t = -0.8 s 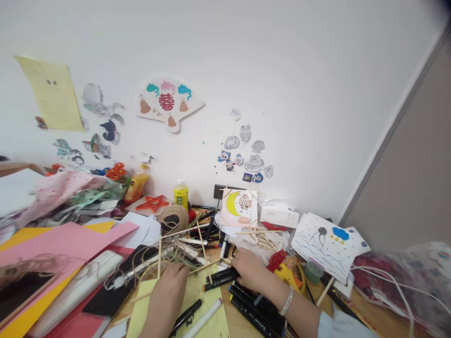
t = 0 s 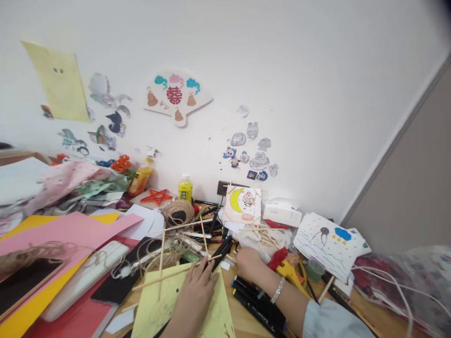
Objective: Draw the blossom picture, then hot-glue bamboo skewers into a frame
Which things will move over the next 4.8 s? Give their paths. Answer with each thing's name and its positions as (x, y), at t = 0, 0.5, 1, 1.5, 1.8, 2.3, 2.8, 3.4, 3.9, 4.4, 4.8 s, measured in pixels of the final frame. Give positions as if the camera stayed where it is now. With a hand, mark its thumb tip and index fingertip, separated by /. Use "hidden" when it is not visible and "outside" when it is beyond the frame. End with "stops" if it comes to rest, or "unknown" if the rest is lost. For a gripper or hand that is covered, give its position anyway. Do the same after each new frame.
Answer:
bundle of bamboo skewers: hidden (246, 245) (219, 276) (212, 271) (211, 270) (227, 296) (229, 306) (226, 312) (228, 311) outside (215, 287)
left hand: (203, 287)/(219, 275) (207, 290)/(222, 273) (224, 280)/(232, 286) (220, 274)/(223, 271) (218, 274)/(222, 268) (235, 300)/(237, 301) (245, 327)/(245, 313) (238, 312)/(241, 310) (241, 313)/(241, 303) outside (228, 289)/(228, 292)
right hand: (239, 267)/(239, 265) (237, 218)/(236, 224) (220, 233)/(216, 231) (237, 262)/(237, 266) (245, 196)/(242, 200) (236, 238)/(238, 243) (226, 311)/(218, 310) (265, 309)/(261, 316) (277, 304)/(272, 308) (245, 305)/(246, 307) (282, 233)/(279, 229)

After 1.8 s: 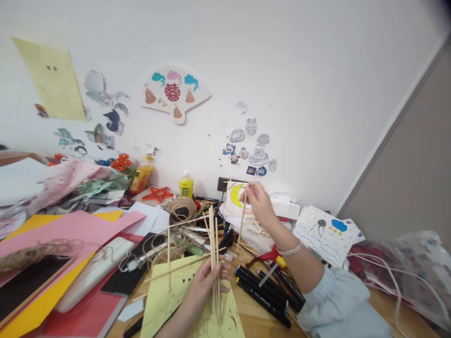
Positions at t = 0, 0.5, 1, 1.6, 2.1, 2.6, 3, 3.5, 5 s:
bundle of bamboo skewers: (215, 261) (232, 282) (234, 292) (231, 297) (233, 297) (242, 320) (219, 276) (216, 275) (226, 293)
left hand: (222, 263)/(225, 259) (239, 285)/(241, 288) (249, 309)/(248, 298) (242, 296)/(245, 296) (245, 297)/(244, 290) (258, 323)/(258, 319) (232, 277)/(231, 281) (227, 274)/(229, 280) (231, 286)/(239, 293)
right hand: (246, 190)/(243, 194) (238, 230)/(240, 234) (231, 293)/(224, 295) (266, 294)/(264, 301) (278, 290)/(273, 294) (249, 290)/(249, 292) (281, 224)/(278, 222) (235, 246)/(237, 238) (241, 237)/(227, 238)

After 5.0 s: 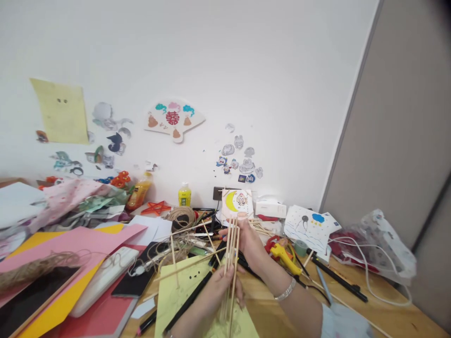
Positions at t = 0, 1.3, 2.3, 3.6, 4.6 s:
bundle of bamboo skewers: (230, 269) (236, 271) (241, 269) (211, 257) (227, 262)
left hand: (234, 264)/(241, 273) (237, 264)/(231, 273) (242, 267)/(240, 276) (220, 251)/(222, 264) (233, 263)/(234, 276)
right hand: (239, 220)/(227, 226) (240, 230)/(241, 228) (311, 189)/(308, 187) (230, 217)/(231, 216) (224, 244)/(224, 229)

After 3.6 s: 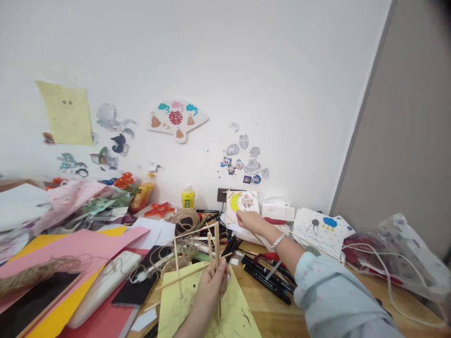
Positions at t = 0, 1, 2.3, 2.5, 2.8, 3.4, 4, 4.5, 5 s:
bundle of bamboo skewers: (216, 265) (233, 273) (253, 274) (267, 280) (273, 283) (271, 275) (260, 271) (235, 240) (222, 240)
left hand: (226, 259)/(228, 273) (240, 273)/(241, 286) (253, 287)/(248, 299) (259, 302)/(254, 310) (261, 321)/(251, 316) (256, 301)/(247, 314) (249, 288)/(238, 299) (235, 263)/(231, 278) (224, 255)/(225, 267)
right hand: (236, 220)/(236, 220) (230, 253)/(231, 235) (265, 237)/(262, 238) (280, 243)/(278, 244) (287, 247)/(285, 247) (286, 249)/(285, 250) (336, 244)/(337, 249) (333, 244)/(333, 244) (244, 245)/(244, 243)

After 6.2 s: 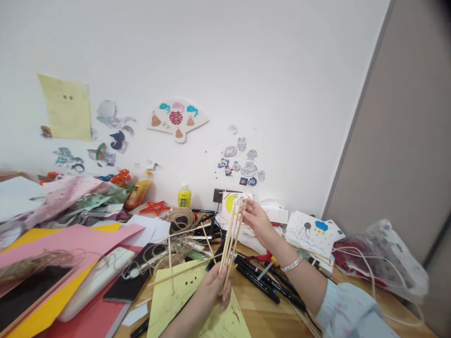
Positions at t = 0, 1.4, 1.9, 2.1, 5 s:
bundle of bamboo skewers: (230, 246) (252, 276) (260, 292) (269, 315) (259, 297)
left hand: (229, 266)/(230, 276) (256, 305)/(256, 320) (257, 323)/outside outside unknown
right hand: (241, 211)/(243, 202) (248, 249)/(243, 266) (273, 259)/(265, 269) (291, 281)/(293, 293) unknown

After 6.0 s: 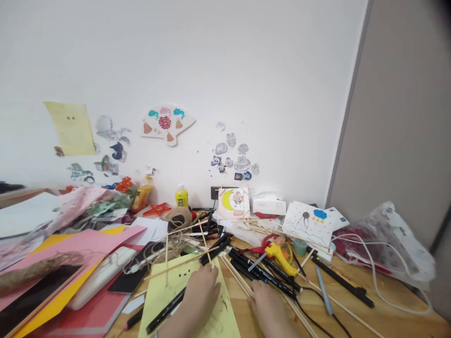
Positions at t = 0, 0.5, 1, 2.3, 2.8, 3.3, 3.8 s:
bundle of bamboo skewers: (238, 277) (237, 273) (236, 287) (234, 298) (243, 288) (250, 297) (252, 297)
single bamboo skewer: hidden hidden hidden hidden (207, 308) (209, 304) (216, 298)
left hand: (213, 283)/(216, 278) (238, 274)/(242, 276) (238, 272)/(243, 278) (225, 257)/(229, 265) (226, 257)/(233, 261) (228, 259)/(231, 267) (224, 251)/(225, 260)
right hand: (257, 298)/(250, 293) (250, 286)/(245, 294) (238, 296)/(244, 308) (233, 301)/(242, 314) (249, 289)/(248, 303) (254, 280)/(250, 292) (225, 310)/(218, 318)

